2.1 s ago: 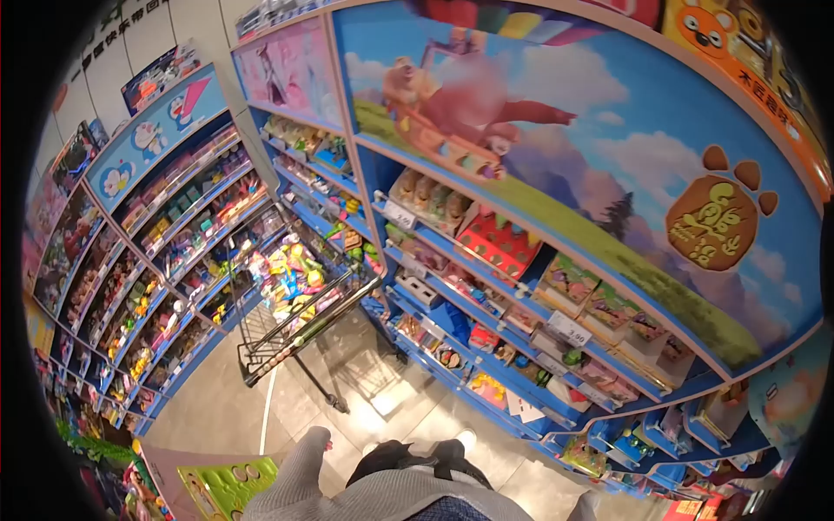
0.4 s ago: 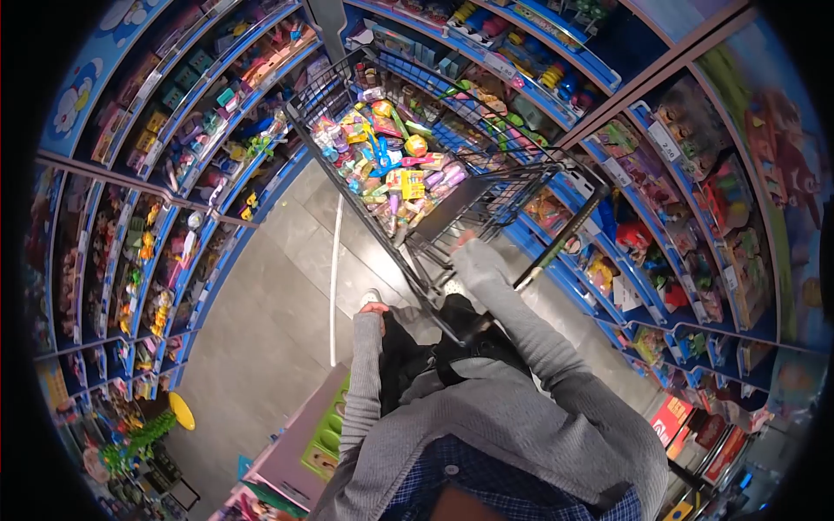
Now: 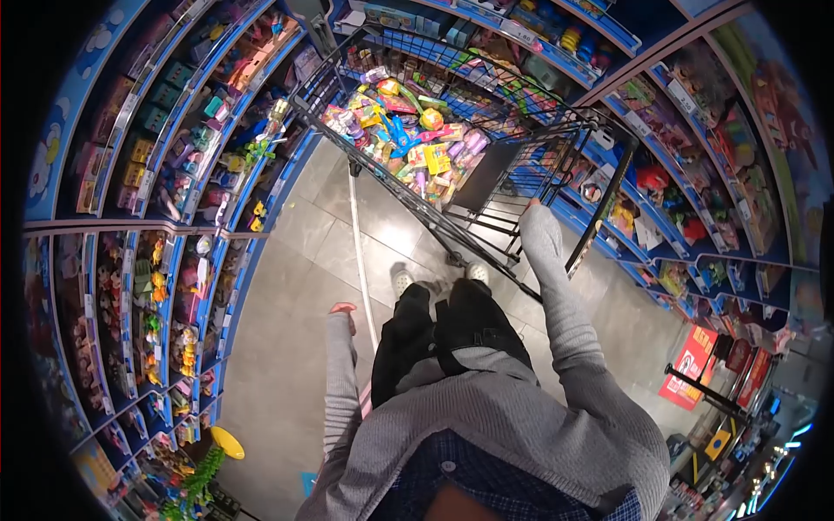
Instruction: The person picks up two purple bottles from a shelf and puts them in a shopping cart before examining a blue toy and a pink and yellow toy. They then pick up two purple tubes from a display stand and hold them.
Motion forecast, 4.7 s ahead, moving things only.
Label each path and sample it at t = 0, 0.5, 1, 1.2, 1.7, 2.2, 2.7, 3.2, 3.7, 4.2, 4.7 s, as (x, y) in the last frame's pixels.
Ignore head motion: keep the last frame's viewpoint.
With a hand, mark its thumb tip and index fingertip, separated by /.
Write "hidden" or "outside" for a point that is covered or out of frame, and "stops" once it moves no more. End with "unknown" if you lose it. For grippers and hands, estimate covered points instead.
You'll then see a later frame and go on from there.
purple-capped bottle: hidden hidden hidden hidden (349, 119) (403, 128) (415, 176) (405, 164) (446, 197) (474, 322) (370, 223)
purple-capped bottle: hidden hidden hidden hidden hidden (351, 86) (346, 126) (364, 118) (439, 112) (341, 112) (215, 91)
left hand: (349, 304)/(352, 304) (389, 224)/(394, 229) (395, 143)/(396, 145) (385, 123)/(378, 115) (354, 123)/(360, 119) (395, 133)/(402, 130) (348, 136)/(348, 132) (359, 123)/(355, 125) (434, 135)/(450, 146) (361, 110)/(394, 129) (233, 84)/(260, 89)
right hand: (533, 207)/(534, 213) (534, 205)/(534, 210) (529, 207)/(533, 209) (533, 207)/(535, 209) (536, 207)/(539, 219) (418, 123)/(424, 128) (435, 169)/(427, 175) (435, 158)/(432, 162) (474, 191)/(458, 178) (504, 315)/(493, 294) (402, 206)/(380, 186)

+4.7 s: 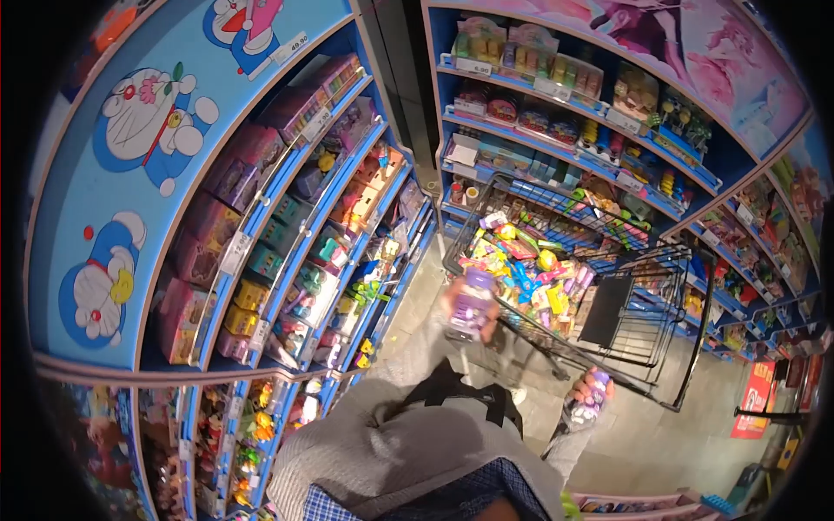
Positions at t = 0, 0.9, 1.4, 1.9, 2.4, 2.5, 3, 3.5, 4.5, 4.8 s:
purple-capped bottle: (589, 396) (471, 256) (482, 223) (478, 213) (481, 216) (480, 215) (448, 212) (388, 134) (354, 132) (364, 119)
purple-capped bottle: (470, 303) (356, 225) (364, 159) (364, 116) (369, 118) (369, 115) stops
left hand: (454, 279)/(494, 292) (341, 214)/(354, 206) (364, 160)/(354, 155) (368, 119)/(358, 110) (370, 117)/(366, 122) (370, 115)/(365, 118) (450, 187)/(460, 177) (391, 132)/(381, 122) (366, 131)/(355, 135) (373, 119)/(362, 117)
right hand: (611, 380)/(595, 368) (478, 226)/(461, 232) (490, 197)/(473, 201) (492, 190)/(475, 190) (497, 193)/(480, 192) (498, 190)/(480, 191) (465, 186)/(462, 189) (478, 197)/(476, 202) (515, 257)/(513, 258) (532, 280)/(536, 286)

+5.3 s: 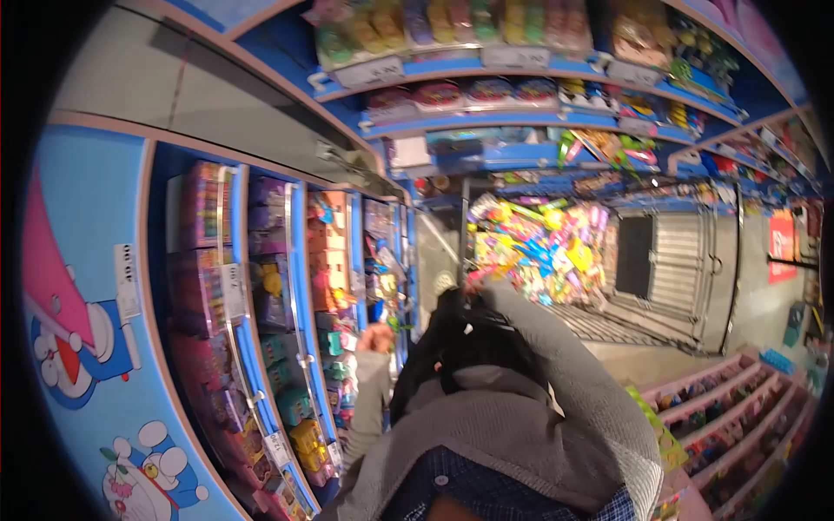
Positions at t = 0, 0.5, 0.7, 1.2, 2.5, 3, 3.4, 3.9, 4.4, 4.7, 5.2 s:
small light-blue toy bottle: hidden hidden (487, 289) (461, 314) (410, 357) (433, 347) (443, 361) (441, 363) (410, 363) (365, 379) (352, 380)
small mint-green toy bottle: hidden hidden hidden hidden hidden hidden hidden (525, 285) (522, 280) (527, 279) (542, 270)
left hand: (388, 334)/(389, 335) (389, 366)/(390, 366) (394, 357)/(394, 355) (435, 335)/(428, 315) (399, 345)/(411, 340) (421, 332)/(435, 332) (431, 347)/(443, 348) (430, 351)/(441, 351) (392, 357)/(401, 353) (362, 374)/(360, 378) (352, 366)/(348, 372)
right hand: (482, 294)/(481, 289) (477, 285)/(483, 287) (491, 277)/(494, 277) (479, 302)/(476, 298) (519, 338)/(524, 336) (540, 285)/(547, 279) (524, 295)/(526, 281) (521, 282)/(524, 277) (516, 296)/(521, 295) (525, 276)/(524, 278) (534, 268)/(540, 268)

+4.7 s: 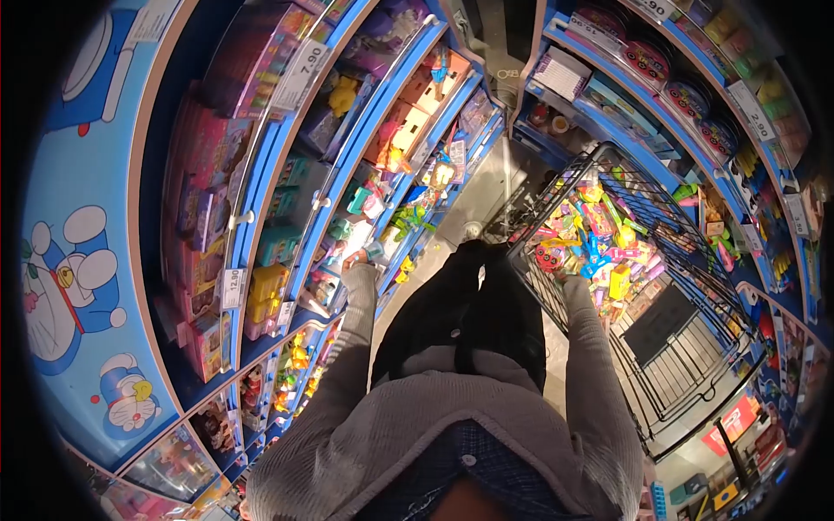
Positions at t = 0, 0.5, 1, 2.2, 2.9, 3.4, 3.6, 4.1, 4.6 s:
small light-blue toy bottle: (366, 255) (348, 247) (350, 239) (346, 262) (349, 253) (352, 251) (352, 250) hidden hidden
small mint-green toy bottle: (568, 267) (594, 273) (564, 276) (449, 287) (487, 307) (499, 306) (500, 304) (476, 303) (445, 310)
left hand: (367, 249)/(361, 252) (358, 233)/(350, 236) (358, 233)/(353, 232) (352, 258)/(344, 255) (353, 244)/(343, 250) (352, 240)/(350, 242) (351, 239)/(351, 241) (373, 251)/(366, 239) (440, 335)/(461, 290)
right hand: (569, 263)/(566, 264) (590, 266)/(593, 269) (565, 272)/(572, 264) (445, 285)/(448, 273) (486, 304)/(488, 291) (499, 302)/(500, 293) (500, 300)/(502, 292) (473, 301)/(478, 288) (450, 302)/(465, 296)

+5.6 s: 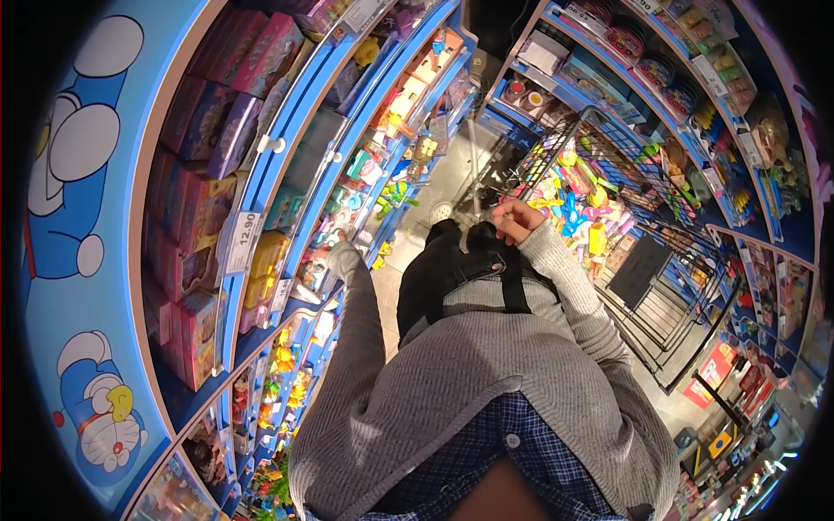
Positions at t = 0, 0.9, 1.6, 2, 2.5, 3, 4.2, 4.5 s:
small teal toy bottle: hidden hidden hidden hidden (539, 235) (559, 229) (330, 253) (322, 250)
left hand: (341, 233)/(328, 243) (340, 231)/(340, 237) (343, 233)/(333, 233) (374, 254)/(373, 254) (418, 284)/(413, 287) (439, 250)/(440, 253) (342, 245)/(329, 248) (331, 246)/(319, 250)
right hand: (499, 221)/(496, 217) (499, 226)/(494, 221) (507, 250)/(505, 253) (592, 244)/(592, 248) (532, 254)/(534, 252) (563, 237)/(564, 234) (551, 228)/(555, 228) (554, 230)/(558, 229)

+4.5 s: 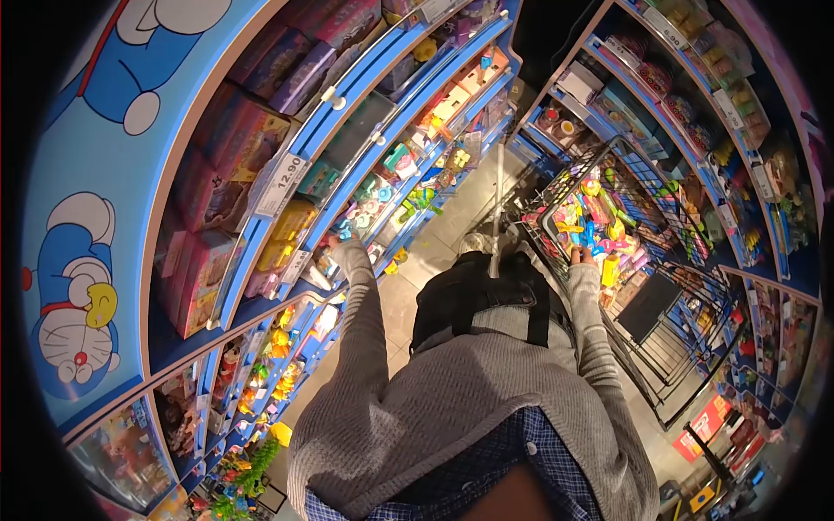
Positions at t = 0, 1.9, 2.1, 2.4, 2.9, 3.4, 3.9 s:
blue plastic toy gun: (589, 237) (589, 237) (589, 237) (589, 237) (589, 237) (589, 246) (568, 240)
left hand: (354, 232)/(341, 234) (354, 233)/(345, 227) (334, 231)/(333, 231) (344, 230)/(340, 231) (412, 223)/(405, 214) (564, 231)/(558, 200) (561, 224)/(558, 199)
right hand: (575, 247)/(577, 248) (577, 250)/(577, 251) (576, 253)/(579, 254) (568, 260)/(569, 257) (569, 259)/(566, 259) (592, 263)/(602, 257) (595, 238)/(588, 242)

